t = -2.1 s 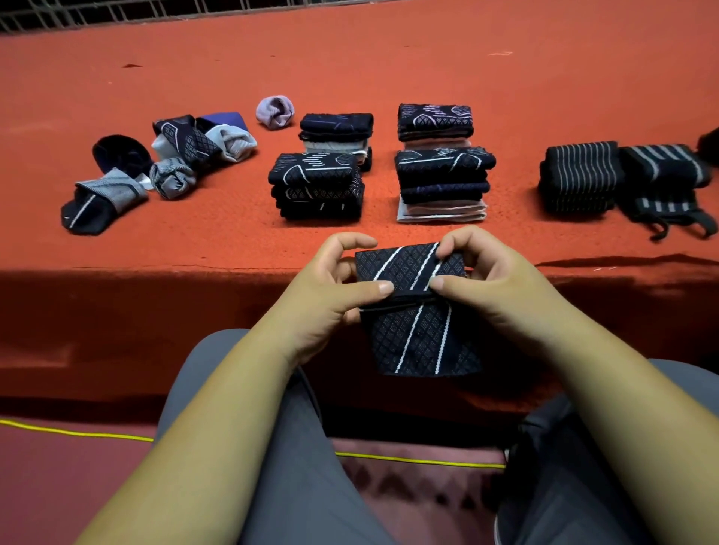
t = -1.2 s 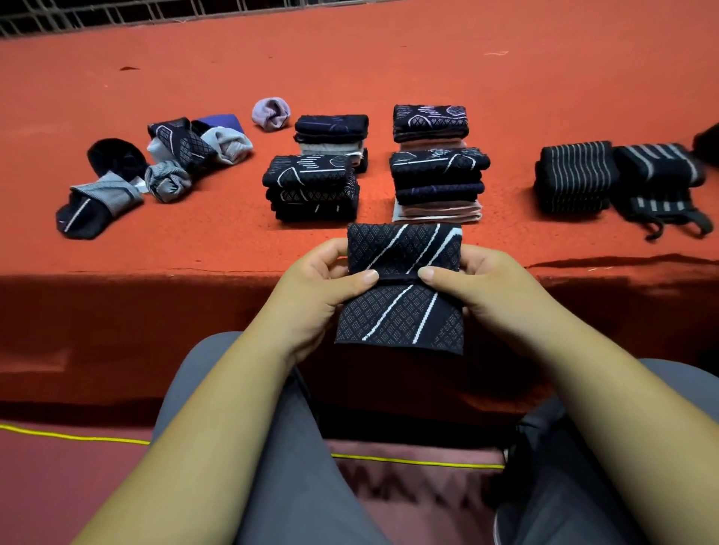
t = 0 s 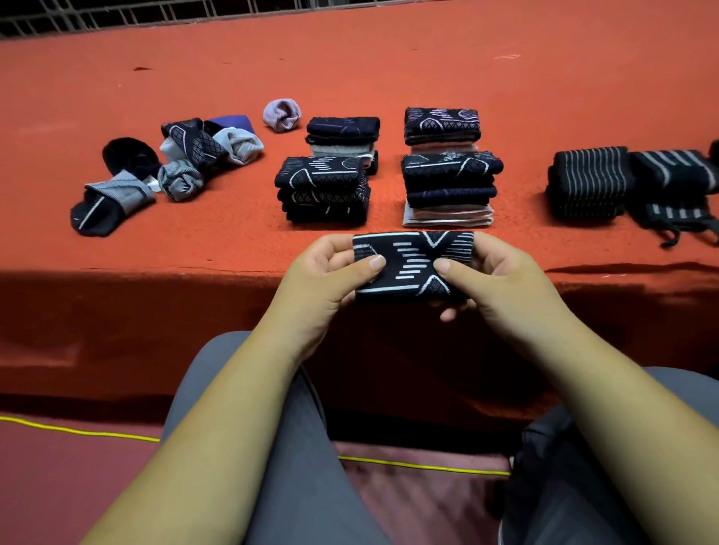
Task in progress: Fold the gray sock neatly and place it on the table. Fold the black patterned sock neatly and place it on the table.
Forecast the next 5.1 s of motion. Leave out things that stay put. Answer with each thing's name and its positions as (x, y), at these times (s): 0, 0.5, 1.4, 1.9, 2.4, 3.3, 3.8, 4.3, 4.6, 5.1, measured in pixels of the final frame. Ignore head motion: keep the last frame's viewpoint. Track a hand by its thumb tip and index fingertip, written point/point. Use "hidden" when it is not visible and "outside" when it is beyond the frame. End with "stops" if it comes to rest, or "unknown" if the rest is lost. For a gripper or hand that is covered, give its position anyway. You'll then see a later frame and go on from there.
black sock with white pattern: (412, 265) (392, 240) (223, 201) (237, 148) (266, 165) stops
black sock with pink pattern: (195, 143) (195, 143) (195, 143) (195, 143) (195, 143) (194, 139) (215, 106) (367, 230) (401, 244) (423, 256)
left hand: (377, 266)/(371, 248) (355, 252)/(353, 236) (206, 223)/(193, 211) (216, 163)/(207, 153) (247, 172)/(236, 160) (210, 176)/(201, 157) (156, 62)/(137, 20) (315, 115)/(308, 146) (339, 158)/(349, 196) (386, 237)/(393, 226)
right hand: (442, 265)/(431, 246) (425, 256)/(424, 225) (281, 224)/(283, 210) (254, 241)/(247, 222) (265, 238)/(258, 224) (266, 242)/(256, 233) (282, 246)/(275, 225) (404, 184)/(340, 198) (416, 244)/(410, 265) (458, 244)/(446, 243)

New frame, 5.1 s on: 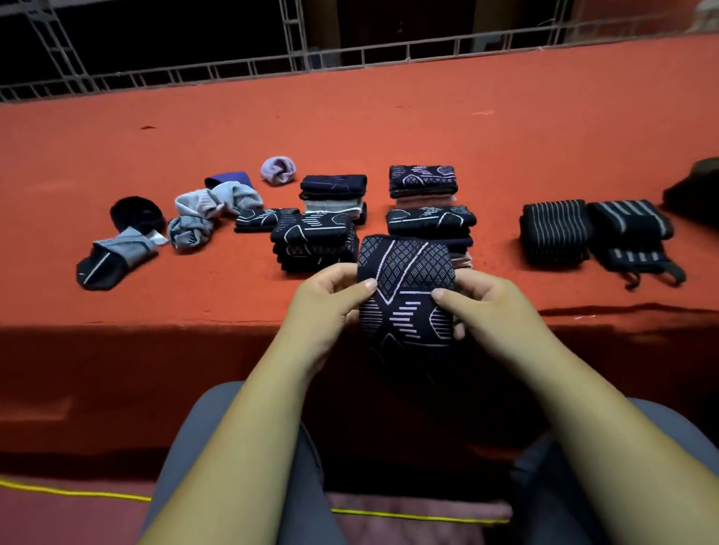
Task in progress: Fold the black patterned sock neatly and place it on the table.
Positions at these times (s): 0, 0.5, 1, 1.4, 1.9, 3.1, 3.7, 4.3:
black sock with pink pattern: (407, 303) (407, 311) (413, 319) (398, 307) (392, 310) (383, 292) (328, 280) (200, 246)
left hand: (372, 287)/(378, 277) (365, 293)/(371, 278) (390, 301)/(383, 279) (370, 287)/(366, 262) (374, 301)/(379, 283) (356, 299)/(353, 281) (308, 299)/(307, 276) (190, 263)/(181, 243)
right hand: (438, 292)/(427, 293) (447, 293)/(427, 282) (432, 294)/(434, 282) (421, 291)/(419, 276) (414, 303)/(407, 292) (411, 296)/(412, 266) (354, 284)/(373, 286) (253, 282)/(248, 273)

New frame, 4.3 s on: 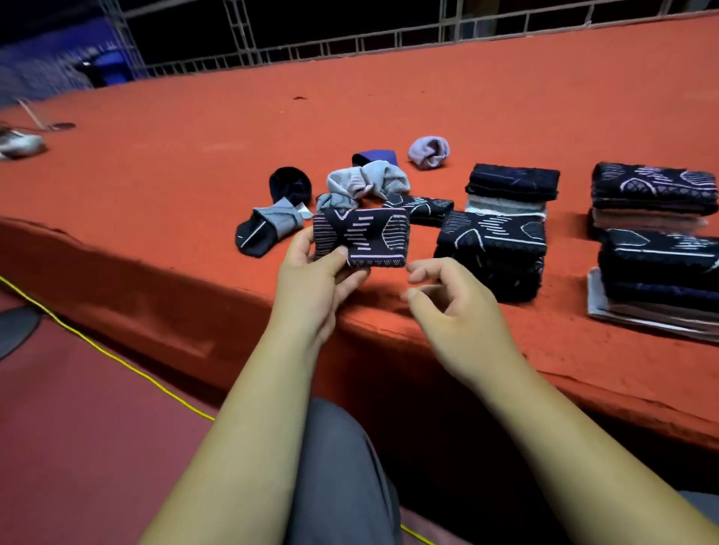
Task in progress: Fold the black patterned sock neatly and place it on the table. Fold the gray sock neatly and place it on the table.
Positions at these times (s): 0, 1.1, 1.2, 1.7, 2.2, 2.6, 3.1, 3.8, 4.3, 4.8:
black sock with pink pattern: (361, 237) (419, 197) stops
black patterned sock with gray inside: (335, 202) (335, 202) (335, 202) (336, 211) (389, 258) (521, 322) (704, 402) (641, 336) (560, 424) (607, 485)
left hand: (345, 253)/(340, 229) (400, 199)/(386, 197) (403, 198)/(387, 199) (342, 226)/(327, 212) (369, 241)/(380, 234) (482, 294)/(492, 277) outside/(671, 400) (441, 308)/(454, 308) (503, 316)/(516, 323) (601, 384)/(623, 395)
right hand: (414, 293)/(412, 282) (420, 294)/(417, 300) (421, 293)/(418, 298) (422, 294)/(418, 299) (458, 295)/(453, 300) (602, 327)/(594, 340) outside outside outside (623, 430)/(615, 418)

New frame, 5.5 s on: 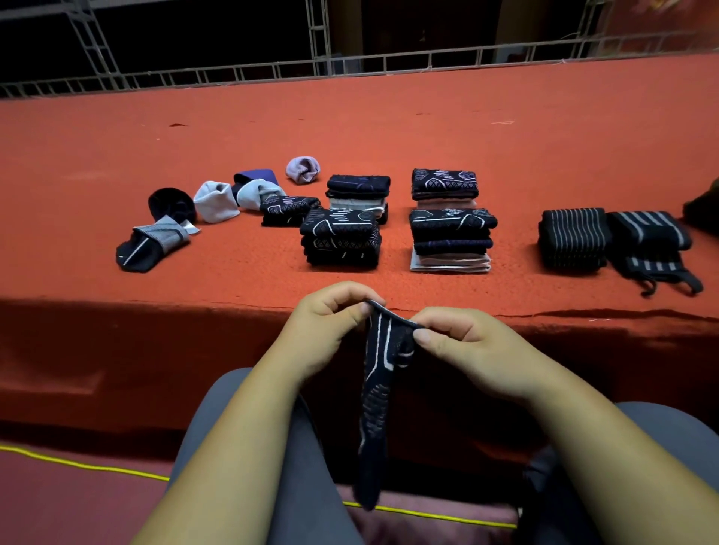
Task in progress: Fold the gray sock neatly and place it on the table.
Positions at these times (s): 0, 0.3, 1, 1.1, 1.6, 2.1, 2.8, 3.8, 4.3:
black patterned sock with gray inside: (380, 393) (395, 403) (415, 371) (410, 362) (402, 351) (415, 352) (401, 335) (406, 342) (394, 333)
left hand: (369, 310)/(377, 309) (375, 327)/(375, 335) (407, 343)/(422, 307) (391, 339)/(418, 307) (380, 305)/(387, 296) (389, 307)/(395, 299) (373, 315)/(382, 302) (393, 328)/(389, 302) (374, 311)/(370, 293)
right hand: (417, 334)/(402, 342) (419, 336)/(417, 341) (426, 306)/(418, 297) (433, 298)/(426, 280) (429, 305)/(425, 307) (438, 293)/(426, 297) (429, 317)/(415, 308) (424, 312)/(427, 270) (415, 320)/(405, 304)

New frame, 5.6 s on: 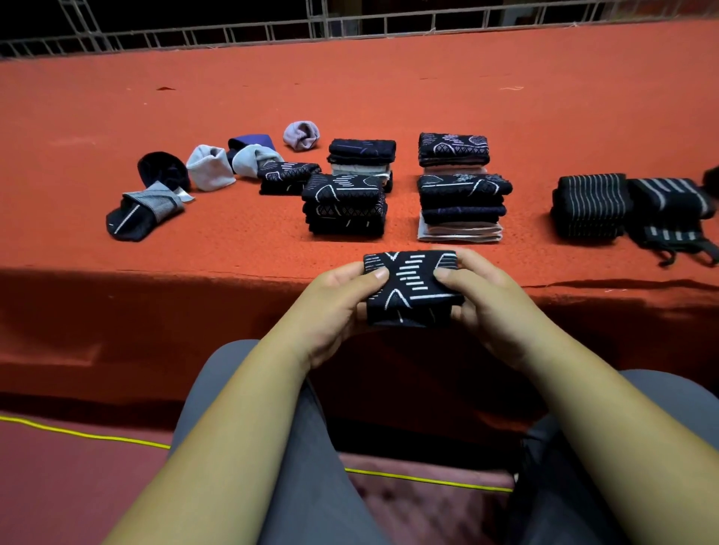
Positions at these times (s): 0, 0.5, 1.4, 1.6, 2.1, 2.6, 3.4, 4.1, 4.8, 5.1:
black patterned sock with gray inside: (411, 288) (400, 274) (316, 233) (282, 220) (251, 157) (294, 162) stops
black patterned sock with gray inside: (144, 211) (144, 211) (144, 211) (144, 211) (144, 211) (144, 211) (144, 211) (140, 209) (284, 229) (354, 219)
left hand: (386, 276)/(403, 269) (379, 277)/(380, 258) (306, 252)/(307, 243) (275, 236)/(270, 229) (240, 172)/(242, 167) (274, 164)/(274, 167) (240, 194)/(243, 186) (180, 227)/(158, 229) (263, 244)/(263, 233) (330, 226)/(324, 215)
right hand: (436, 277)/(423, 254) (424, 277)/(423, 262) (346, 242)/(354, 219) (313, 227)/(317, 206) (308, 236)/(305, 239) (313, 232)/(310, 238) (312, 235)/(310, 242) (313, 236)/(313, 245) (311, 259)/(308, 247) (354, 243)/(373, 214)

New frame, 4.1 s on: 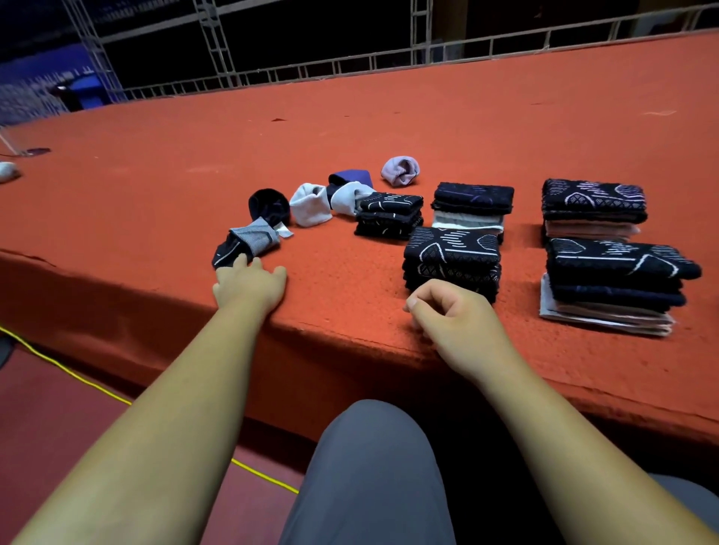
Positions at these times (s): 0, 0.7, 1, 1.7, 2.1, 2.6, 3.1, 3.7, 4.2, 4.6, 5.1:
black patterned sock with gray inside: (245, 245) (382, 292) (471, 299) (579, 394) (538, 374) (557, 468) (554, 460) (581, 531) (560, 515) (603, 501) (576, 471)
left hand: (277, 266)/(257, 264) (359, 309)/(360, 298) (443, 310)/(438, 295) (521, 346)/(531, 357) (410, 302)/(416, 303) (534, 356)/(545, 366) (537, 369)/(542, 379) (551, 378)/(539, 408) (550, 393)/(551, 410) (558, 418)/(563, 393) (534, 386)/(551, 372)
right hand: (414, 303)/(412, 313) (411, 334)/(408, 319) (471, 334)/(495, 293) (599, 427)/(593, 371) (664, 420)/(681, 421) (590, 428)/(561, 434) (572, 424)/(566, 426) (639, 486)/(635, 494) (607, 441)/(593, 455) (636, 430)/(654, 450) (618, 405)/(622, 359)

